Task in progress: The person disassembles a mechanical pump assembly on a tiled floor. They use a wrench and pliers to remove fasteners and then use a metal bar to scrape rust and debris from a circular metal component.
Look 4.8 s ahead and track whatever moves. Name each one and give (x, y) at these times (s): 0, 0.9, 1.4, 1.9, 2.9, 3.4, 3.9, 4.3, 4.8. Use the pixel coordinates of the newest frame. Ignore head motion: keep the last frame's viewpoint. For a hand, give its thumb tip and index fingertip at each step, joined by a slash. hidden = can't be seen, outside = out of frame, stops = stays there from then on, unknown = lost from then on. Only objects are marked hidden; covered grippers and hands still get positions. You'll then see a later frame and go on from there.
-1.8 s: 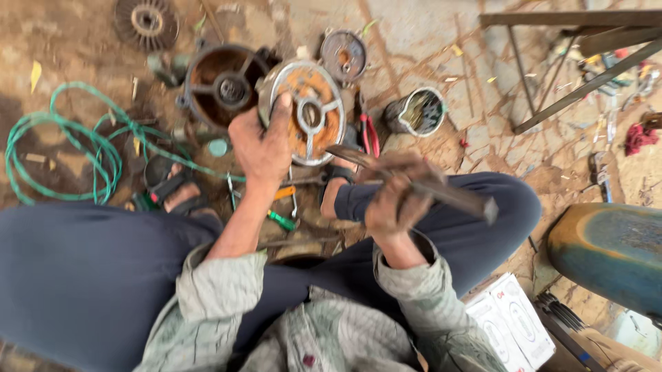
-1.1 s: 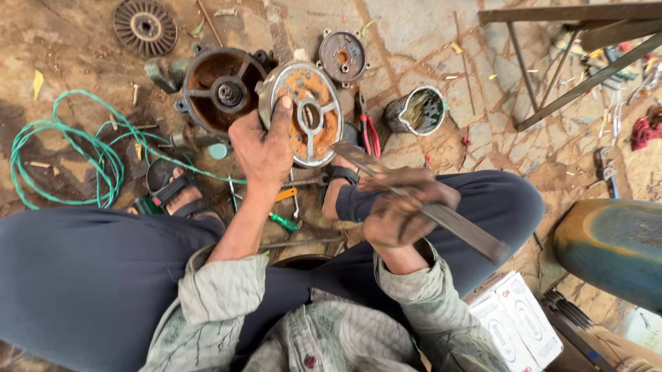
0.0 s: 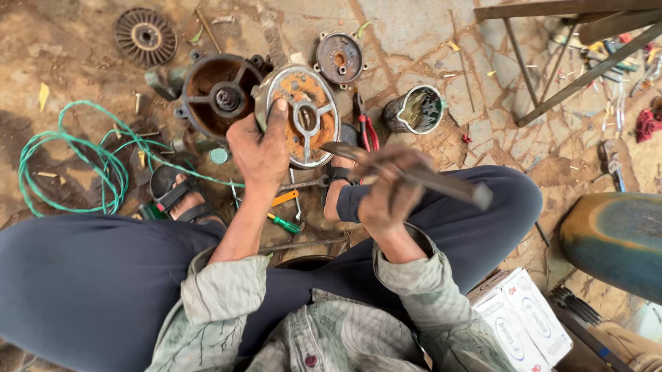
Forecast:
round rusty metal pump plate: (301, 116) (306, 116) (304, 119) (304, 114) (312, 112) (313, 114) (315, 115) (314, 115) (308, 114)
flat steel chisel bar: (405, 172) (422, 191) (425, 193) (400, 193) (379, 169) (380, 174) (376, 167) (402, 200) (393, 207)
left hand: (282, 101)/(282, 125) (277, 102)/(281, 118) (276, 104)/(281, 107) (276, 99)/(281, 106) (262, 103)/(281, 135) (265, 100)/(279, 133) (266, 100)/(279, 133) (265, 95)/(277, 124) (256, 93)/(275, 124)
right hand: (391, 167)/(391, 154) (422, 197)/(420, 182) (419, 199)/(418, 184) (389, 168)/(368, 152) (368, 164)/(361, 151) (372, 168)/(365, 153) (367, 159)/(364, 144) (395, 172)/(356, 163) (386, 186)/(349, 172)

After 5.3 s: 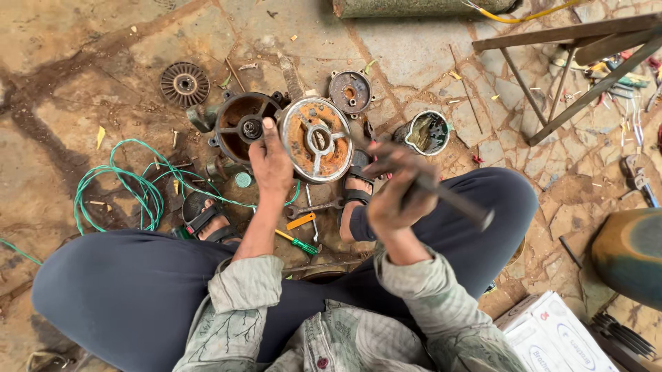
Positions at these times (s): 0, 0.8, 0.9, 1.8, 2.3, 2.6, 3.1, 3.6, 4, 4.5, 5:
round rusty metal pump plate: (316, 139) (334, 129) (344, 144) (297, 121) (290, 125) (289, 123) (288, 124) (288, 123) (287, 127) (293, 120) (293, 122)
flat steel chisel bar: (429, 184) (496, 144) (512, 155) (463, 158) (393, 151) (388, 149) (383, 157) (383, 153) (378, 151) (359, 165) (365, 169)
left hand: (266, 125)/(281, 153) (334, 137)/(314, 137) (329, 156)/(318, 136) (274, 101)/(261, 114) (288, 117)/(252, 110) (287, 116)/(253, 110) (286, 114)/(251, 109) (285, 115)/(249, 110) (286, 118)/(252, 113) (298, 119)/(263, 94) (301, 123)/(265, 96)
right hand: (402, 178)/(394, 159) (512, 137)/(494, 126) (529, 146)/(511, 136) (465, 156)/(475, 142) (377, 149)/(391, 141) (382, 149)/(393, 140) (372, 153)/(382, 145) (373, 150)/(384, 144) (367, 142)/(373, 138) (345, 157)/(360, 160) (355, 156)/(367, 156)

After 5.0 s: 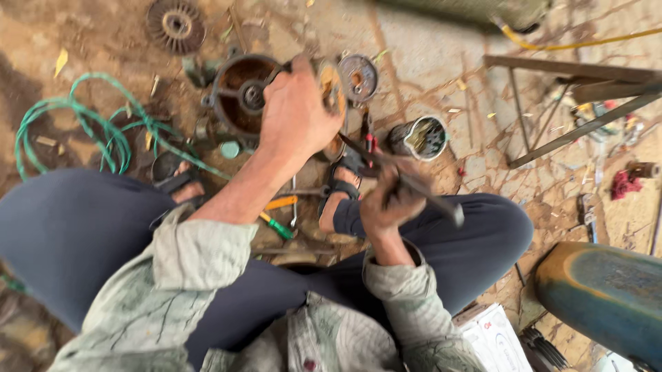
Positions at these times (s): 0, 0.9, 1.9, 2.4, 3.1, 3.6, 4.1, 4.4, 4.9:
round rusty metal pump plate: (327, 105) (324, 115) (343, 104) (299, 115) (303, 111) (302, 113) (302, 112) stops
flat steel chisel bar: (399, 176) (416, 185) (511, 182) (470, 172) (437, 153) (435, 143) (429, 141) (417, 136) (412, 137)
left hand: (336, 109)/(303, 69) (325, 100)/(300, 72) (321, 124)/(339, 92) (291, 106)/(281, 79) (297, 103)/(271, 85) stops
right hand: (393, 160)/(403, 162) (403, 169)/(425, 167) (527, 179)/(513, 174) (487, 169)/(479, 159) (435, 144)/(431, 133) (438, 134)/(434, 124) (425, 129)/(420, 122) (427, 133)/(420, 125) (411, 127)/(404, 123)

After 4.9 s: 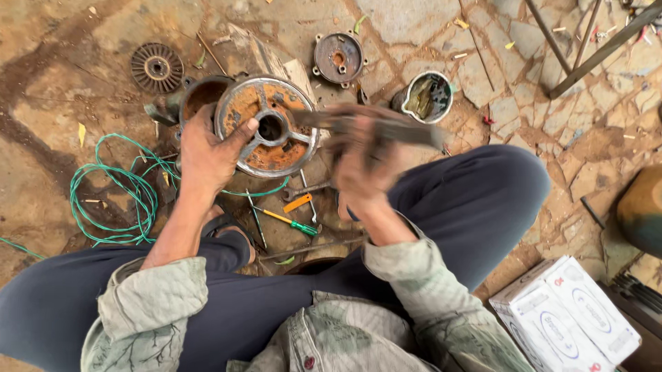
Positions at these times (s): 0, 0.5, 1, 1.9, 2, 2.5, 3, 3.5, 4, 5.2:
round rusty metal pump plate: (268, 126) (267, 133) (269, 131) (270, 131) (268, 134) (269, 134) (288, 118) (247, 126) (267, 124) (258, 123)
flat steel chisel bar: (365, 126) (393, 124) (360, 97) (361, 96) (374, 102) (380, 99) (473, 123) (437, 118) (404, 122) (394, 132)
left hand: (258, 126)/(235, 116) (254, 128)/(233, 118) (257, 125)/(232, 115) (258, 129)/(231, 122) (257, 128)/(231, 117) (258, 131)/(231, 120) (284, 145)/(274, 128) (229, 123)/(208, 101) (212, 117)/(230, 120) (186, 124)/(226, 129)
right hand: (358, 118)/(354, 114) (387, 116)/(381, 107) (360, 91)/(359, 80) (373, 90)/(378, 84) (376, 93)/(380, 87) (378, 91)/(381, 79) (487, 121)/(494, 105) (448, 110)/(444, 105) (413, 117)/(410, 110) (430, 139)/(429, 111)

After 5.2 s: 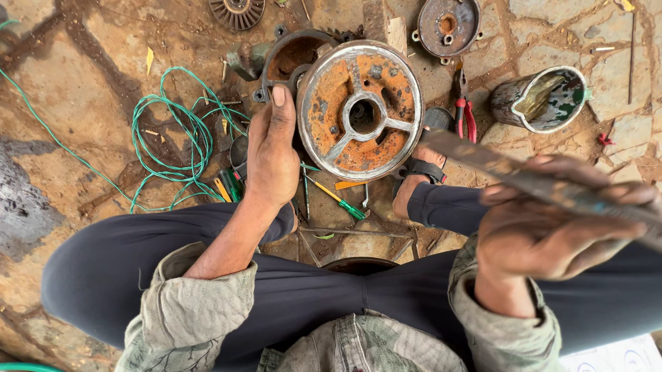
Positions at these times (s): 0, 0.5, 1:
flat steel chisel bar: (546, 186) (457, 215) (448, 145)
left hand: (275, 97)/(313, 104) (298, 101)/(309, 120) (306, 104)/(306, 124)
right hand: (611, 227)/(619, 180) (465, 234)/(468, 190) (389, 151)/(428, 118)

